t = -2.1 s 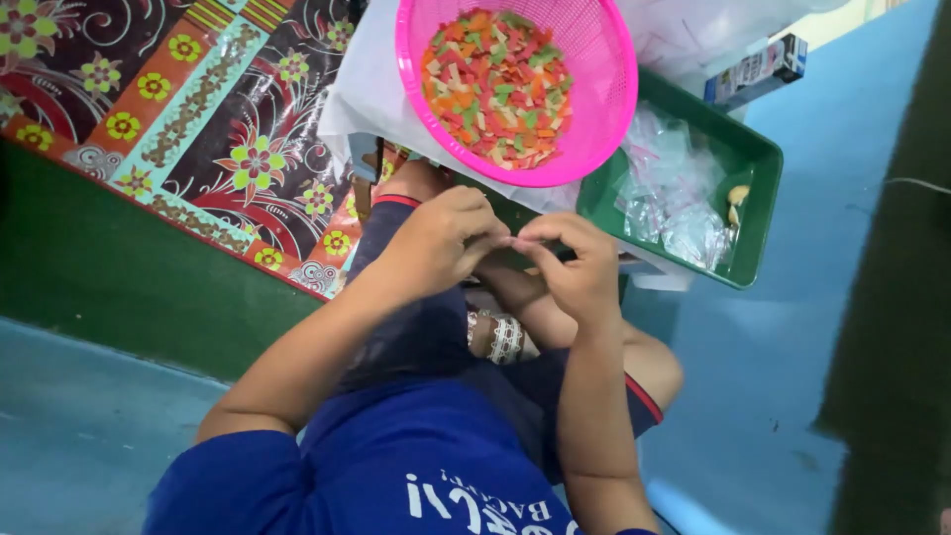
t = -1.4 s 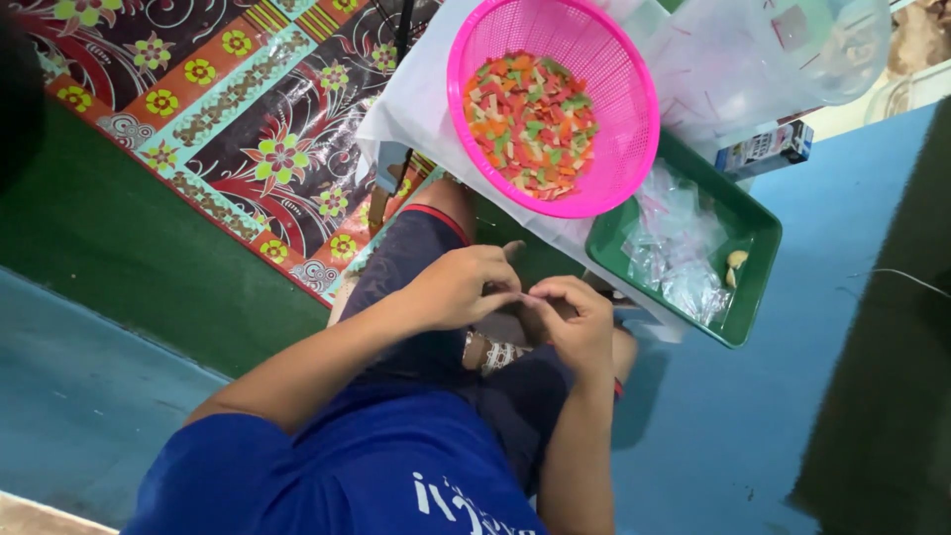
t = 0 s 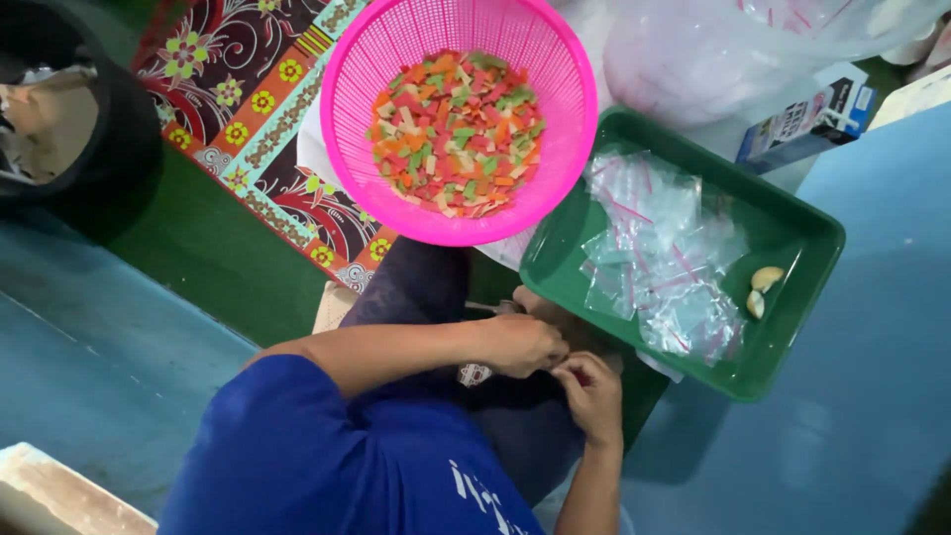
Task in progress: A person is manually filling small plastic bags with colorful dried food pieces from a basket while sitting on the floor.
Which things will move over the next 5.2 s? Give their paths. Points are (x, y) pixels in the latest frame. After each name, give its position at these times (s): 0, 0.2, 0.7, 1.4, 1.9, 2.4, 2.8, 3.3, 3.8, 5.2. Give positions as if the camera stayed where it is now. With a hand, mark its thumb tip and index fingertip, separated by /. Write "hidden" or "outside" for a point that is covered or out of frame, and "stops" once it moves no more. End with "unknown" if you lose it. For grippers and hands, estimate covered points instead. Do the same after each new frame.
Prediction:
small clear zip bag: (560, 367) (550, 372) (475, 350) hidden hidden hidden hidden hidden hidden hidden
small clear zip bag: hidden hidden hidden hidden hidden (637, 296) (627, 305) (470, 322) (439, 309) (436, 309)
left hand: (546, 364)/(544, 364) (537, 370)/(538, 369) (462, 349)/(462, 338) (407, 321)/(413, 303) (397, 305)/(393, 301) (385, 298)/(390, 294) (384, 278)/(383, 275) (428, 343)/(438, 312) (417, 304)/(420, 298) (421, 330)/(416, 322)
right hand: (557, 374)/(559, 372) (550, 380)/(553, 379) (481, 361)/(484, 355) (413, 79)/outside (596, 226)/(637, 207) (643, 282)/(649, 273) (620, 292)/(657, 281) (445, 312)/(471, 306) (425, 329)/(455, 310) (409, 333)/(444, 328)

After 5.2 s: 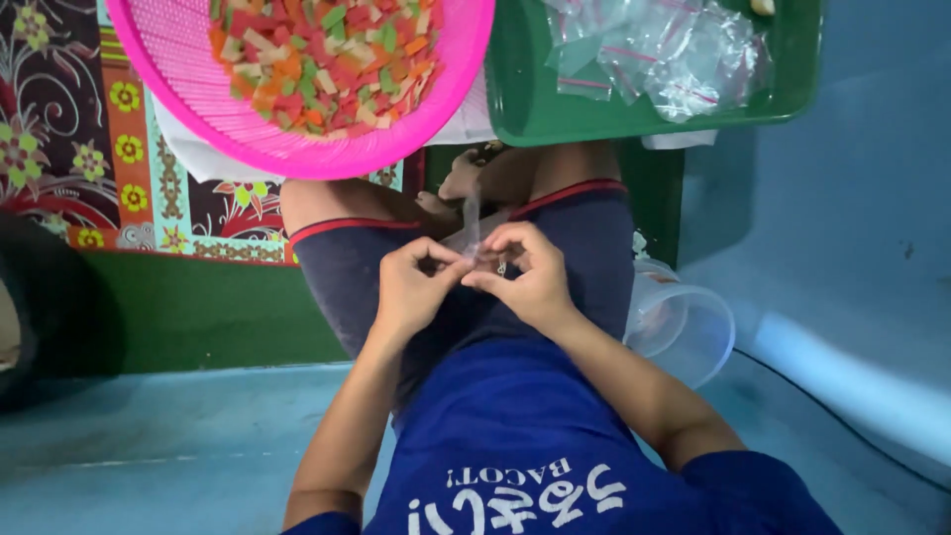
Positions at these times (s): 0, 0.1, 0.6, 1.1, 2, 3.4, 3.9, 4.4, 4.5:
small clear zip bag: (473, 238) (477, 238) (479, 245) (401, 278) (276, 109) (346, 85) (350, 81) (452, 186) (464, 230)
left hand: (469, 267)/(460, 263) (478, 275)/(466, 268) (465, 262)/(457, 253) (404, 310)/(397, 303) (265, 130)/(257, 120) (338, 106)/(301, 62) (335, 99)/(308, 67) (427, 213)/(428, 204) (451, 241)/(450, 226)
right hand: (463, 276)/(493, 251) (471, 272)/(491, 263) (478, 260)/(482, 255) (416, 265)/(419, 264) (386, 43)/(372, 24) (347, 60)/(332, 47) (364, 20)/outside (463, 204)/(454, 174) (482, 230)/(481, 221)

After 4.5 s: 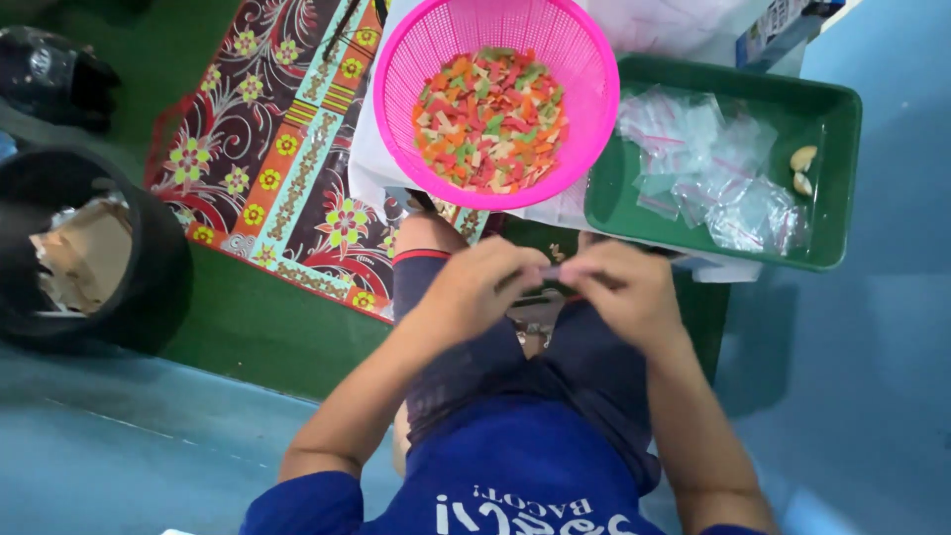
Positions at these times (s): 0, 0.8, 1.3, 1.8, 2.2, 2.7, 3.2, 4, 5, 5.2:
small clear zip bag: (551, 273) (543, 299) (537, 310) hidden hidden hidden hidden hidden hidden hidden
pale yellow split snack piece: (802, 166) (802, 166) (802, 166) (802, 166) (802, 166) hidden hidden (589, 291) hidden hidden
left hand: (540, 279)/(545, 265) (535, 300)/(533, 297) (534, 315)/(531, 312) (462, 287)/(448, 270) (461, 290)/(452, 276) (473, 285)/(457, 268) (467, 290)/(451, 279) (568, 308)/(570, 274) (559, 420)/(595, 437) (565, 431)/(600, 440)
right hand: (563, 279)/(565, 271) (546, 308)/(548, 295) (539, 309)/(545, 313) unknown

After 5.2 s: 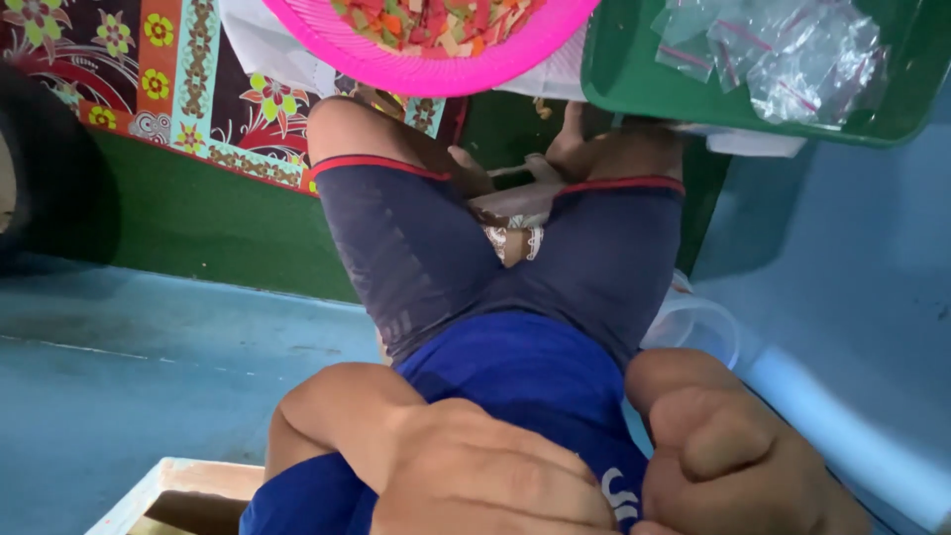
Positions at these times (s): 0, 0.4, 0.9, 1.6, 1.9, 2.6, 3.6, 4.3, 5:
left hand: (576, 485)/(625, 482) (565, 436)/(603, 425) (568, 397)/(590, 383) (483, 191)/(475, 190) (492, 176)/(490, 182) (530, 201)/(524, 203) (512, 238)/(508, 235) (514, 263)/(502, 247) (482, 281)/(487, 202)
right hand: outside (647, 487)/(680, 522) (652, 494)/outside (491, 157)/(487, 137) (319, 442)/(234, 326) (656, 202)/(669, 173) (771, 175)/(843, 136) (628, 231)/(700, 212) (481, 270)/(533, 245)

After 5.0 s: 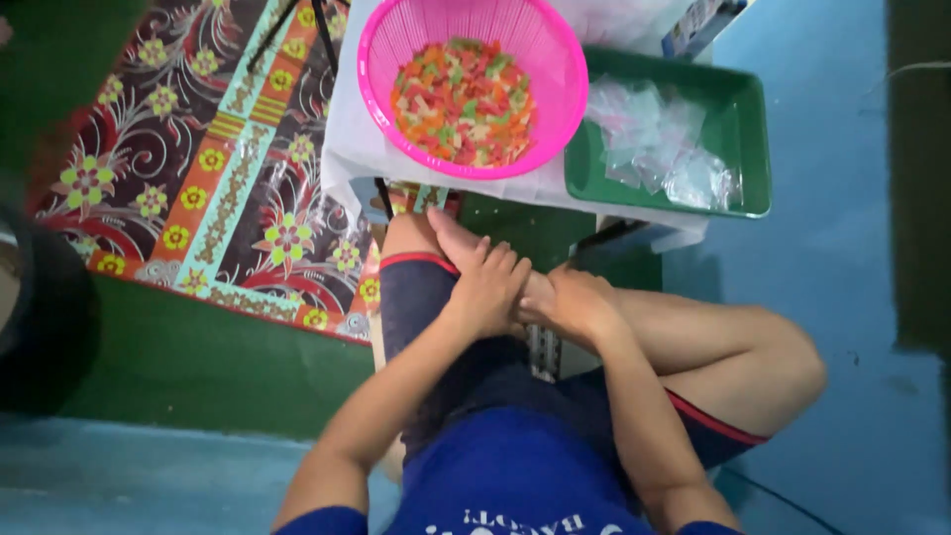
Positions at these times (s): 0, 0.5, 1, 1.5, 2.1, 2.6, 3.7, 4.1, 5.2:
small clear zip bag: hidden hidden hidden hidden hidden (657, 184) (564, 274) (559, 272) (552, 283)
left hand: (515, 332)/(523, 263) (462, 332)/(460, 274) (458, 323)/(460, 256) (500, 200)/(508, 176) (541, 275)/(526, 241) (542, 268)/(526, 235) (549, 275)/(553, 264) (550, 268)/(554, 261) (544, 277)/(542, 276)
right hand: (531, 296)/(560, 290) (475, 298)/(499, 280) (476, 308)/(481, 247) (517, 255)/(522, 238) (616, 200)/(626, 178) (643, 187)/(647, 173) (558, 284)/(562, 265) (561, 280)/(562, 271) (552, 277)/(556, 270)

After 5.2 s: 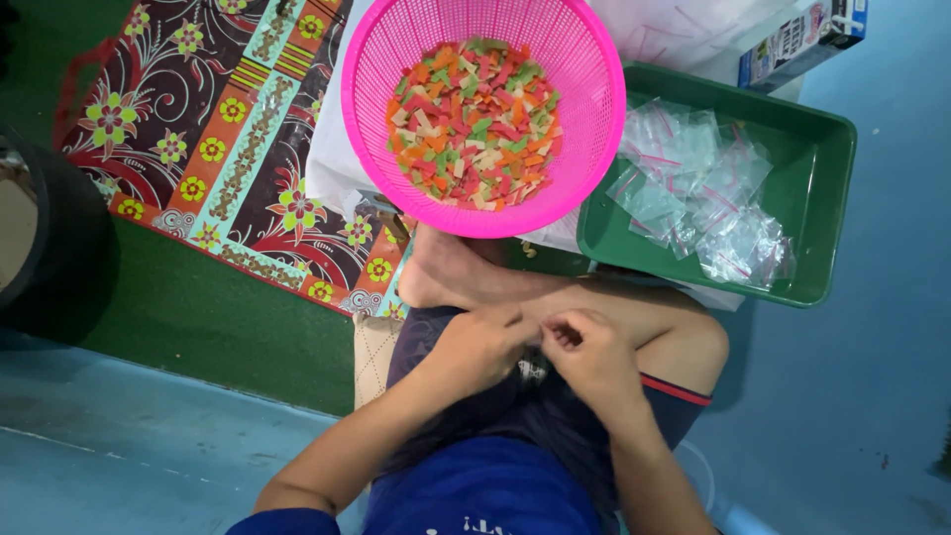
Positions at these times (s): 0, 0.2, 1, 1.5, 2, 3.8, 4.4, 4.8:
small clear zip bag: (536, 342) (537, 342) (413, 136) (421, 139) (458, 154) (551, 291) hidden hidden
left hand: (527, 337)/(526, 334) (527, 351)/(529, 336) (413, 163)/(405, 147) (422, 162)/(414, 153) (447, 166)/(440, 119) (544, 297)/(546, 284) (549, 339)/(558, 296) (551, 338)/(561, 301)
right hand: (539, 332)/(546, 324) (554, 338)/(552, 330) (508, 183)/(502, 175) (505, 173)/(492, 166) (490, 148)/(479, 134) (571, 282)/(569, 287) unknown

